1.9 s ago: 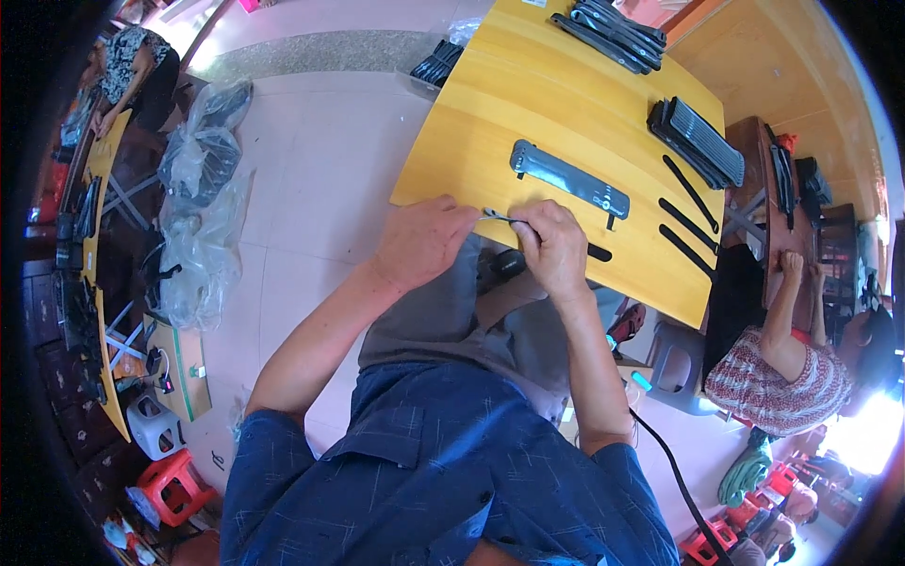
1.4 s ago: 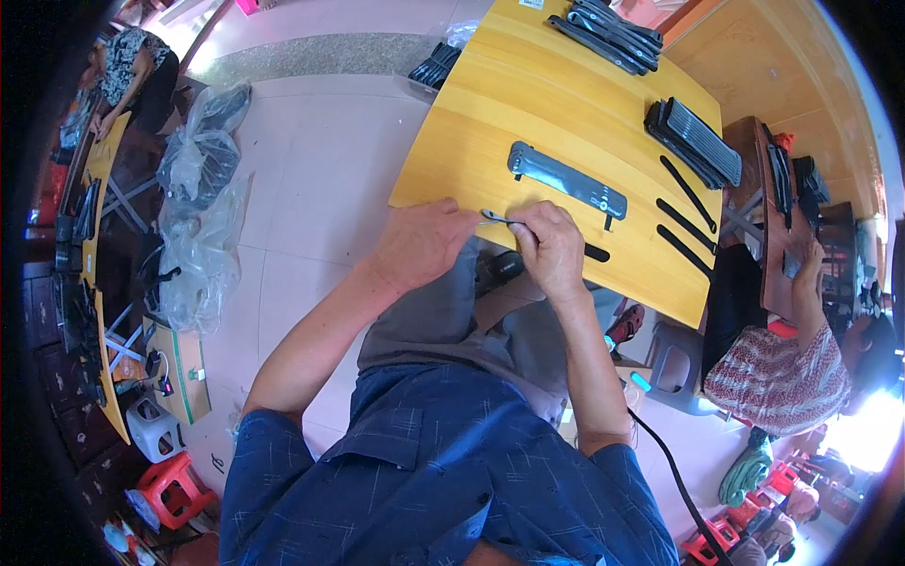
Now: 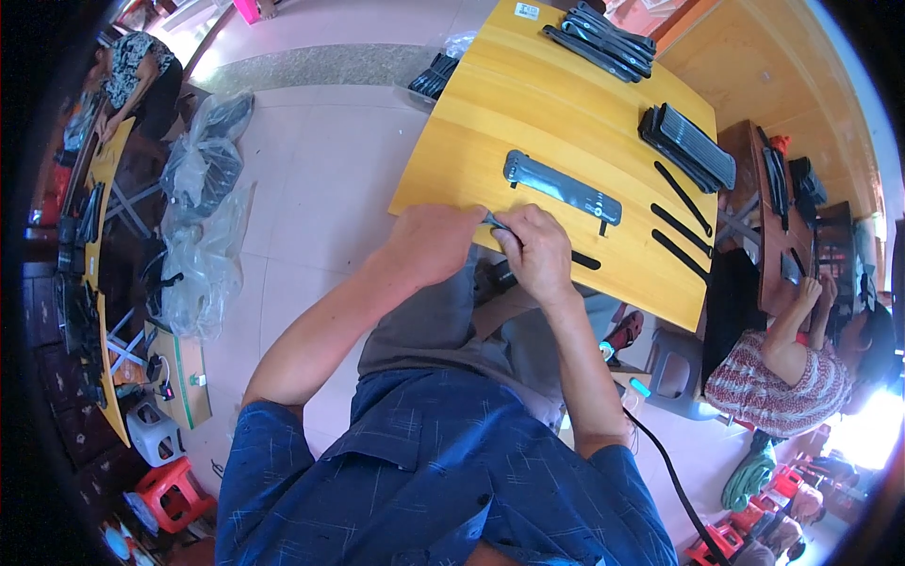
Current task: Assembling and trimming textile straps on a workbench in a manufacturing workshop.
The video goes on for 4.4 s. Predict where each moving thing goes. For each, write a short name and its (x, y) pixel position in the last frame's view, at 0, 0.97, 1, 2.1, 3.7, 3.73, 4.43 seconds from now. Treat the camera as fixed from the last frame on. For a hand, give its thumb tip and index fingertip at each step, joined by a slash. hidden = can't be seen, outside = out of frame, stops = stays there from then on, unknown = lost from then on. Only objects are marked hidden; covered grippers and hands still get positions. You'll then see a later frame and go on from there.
black strap with loop end: (581, 259) (562, 186) (568, 188) (582, 188) (581, 213) (586, 214) (599, 212)
awl with yellow and black handle: (486, 218) (490, 232) (494, 234) (519, 250) hidden hidden (514, 257)
left hand: (462, 233)/(474, 215) (479, 236)/(496, 229) (482, 238)/(500, 230) (500, 260)/(521, 243) (505, 253)/(519, 238) (507, 251)/(521, 236) (530, 266)/(524, 258)
right hand: (500, 232)/(502, 224) (520, 245)/(531, 235) (519, 247)/(529, 238) (532, 242)/(533, 257) (547, 246)/(538, 246) (549, 245)/(539, 245) (542, 249)/(538, 254)

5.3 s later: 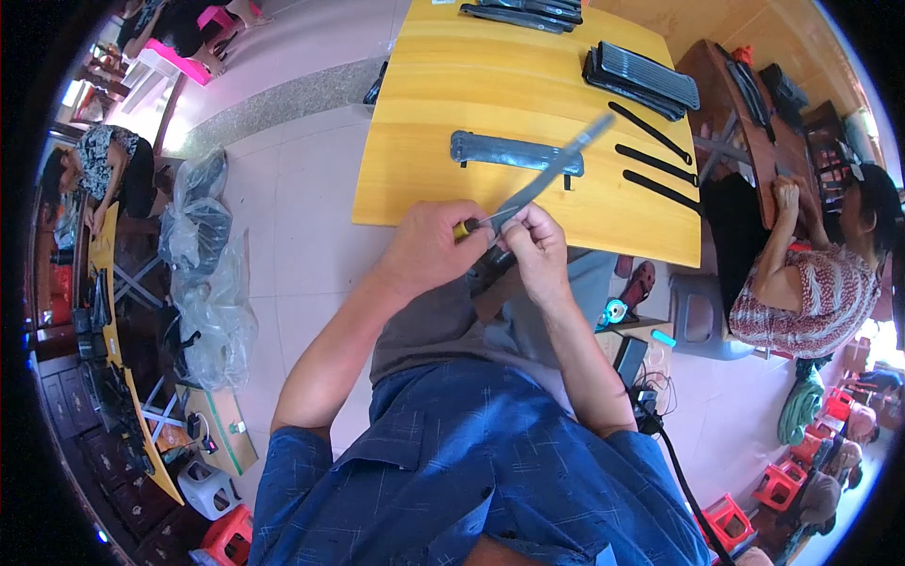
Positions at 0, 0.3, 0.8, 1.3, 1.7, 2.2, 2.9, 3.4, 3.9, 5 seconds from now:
black strap with loop end: (552, 171) (552, 209) (484, 215) (574, 215) (572, 216) (572, 217) (563, 234) (564, 230) (564, 237) (466, 203)
awl with yellow and black handle: (471, 225) (480, 225) (457, 215) (458, 217) (463, 215) (464, 217) (455, 215) hidden hidden (429, 228)
left hand: (484, 238)/(479, 233) (483, 228)/(480, 220) (465, 220)/(462, 212) (447, 230)/(451, 214) (448, 233)/(454, 212) (450, 234)/(457, 210) (447, 224)/(446, 204) (446, 218)/(452, 203) (443, 218)/(449, 199) (453, 229)/(434, 239)
right hand: (500, 226)/(499, 233) (506, 223)/(500, 226) (500, 214)/(501, 203) (497, 208)/(500, 202) (494, 213)/(496, 206) (493, 215)/(494, 206) (479, 216)/(481, 210) (481, 216)/(484, 213) (479, 217)/(482, 215) (477, 203)/(482, 206)

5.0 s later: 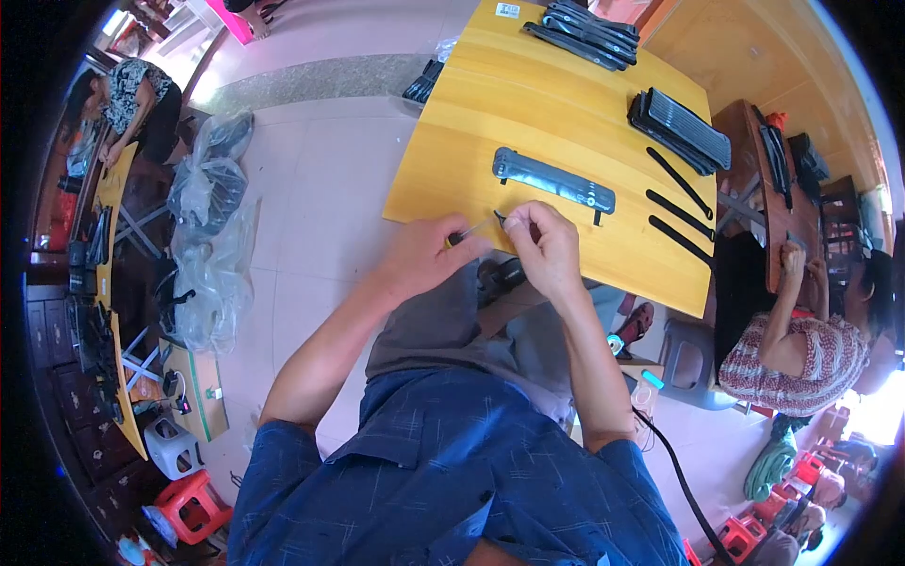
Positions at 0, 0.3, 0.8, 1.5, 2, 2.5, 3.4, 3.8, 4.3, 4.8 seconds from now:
black strap with loop end: (501, 219) (540, 328) (515, 339) (514, 402) (515, 402) (603, 299) (657, 306) (637, 325) (664, 272) (685, 270)
awl with yellow and black handle: (460, 236) (489, 234) (468, 243) (500, 299) (501, 304) (442, 276) (356, 235) (391, 240) (393, 255) (446, 244)
gray backing strip: hidden hidden hidden hidden hidden (535, 275) (413, 251) (453, 277) (445, 289) (501, 307)
left hand: (484, 243)/(462, 248) (507, 247)/(487, 265) (498, 262)/(490, 291) (521, 321)/(503, 341) (532, 323)/(510, 344) (450, 257)/(451, 296) (380, 218)/(389, 250) (418, 230)/(430, 252) (418, 248)/(422, 275) (487, 278)/(491, 295)
right hand: (511, 221)/(515, 225) (507, 242)/(506, 249) (520, 256)/(512, 259) (539, 303)/(534, 318) (535, 323)/(534, 329) (721, 277)/(704, 277) (708, 281)/(710, 282) (687, 266)/(691, 261) (710, 271)/(717, 265) (635, 260)/(633, 246)

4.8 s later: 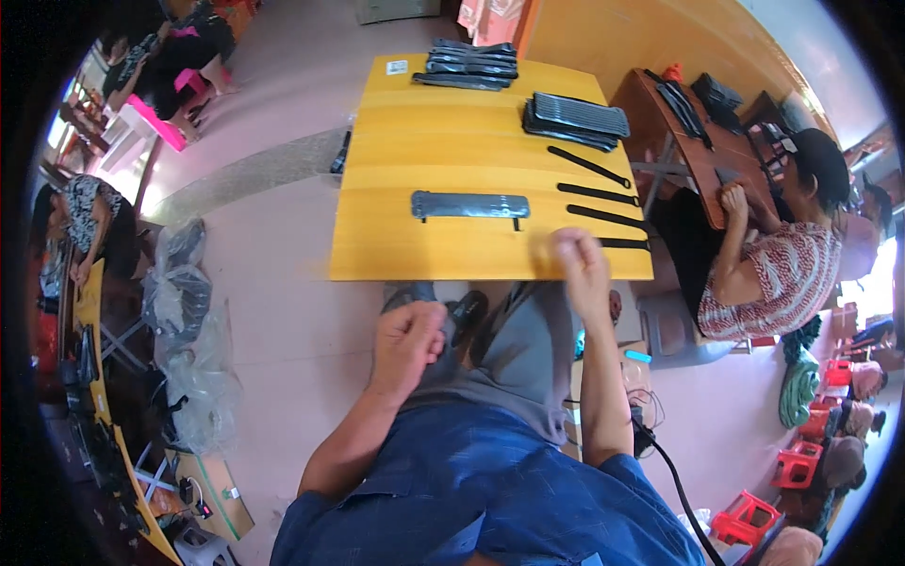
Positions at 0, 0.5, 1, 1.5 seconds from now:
awl with yellow and black handle: (387, 284) (429, 262) (409, 145) (420, 132)
gray backing strip: (450, 325) (484, 307) (571, 309) (561, 318)
left hand: (430, 304)/(438, 318) (443, 271)/(446, 295) (402, 154)/(407, 146) (412, 142)/(413, 129)
right hand: (564, 249)/(561, 238) (498, 311)/(484, 322) (581, 298)/(566, 304) (568, 308)/(555, 318)

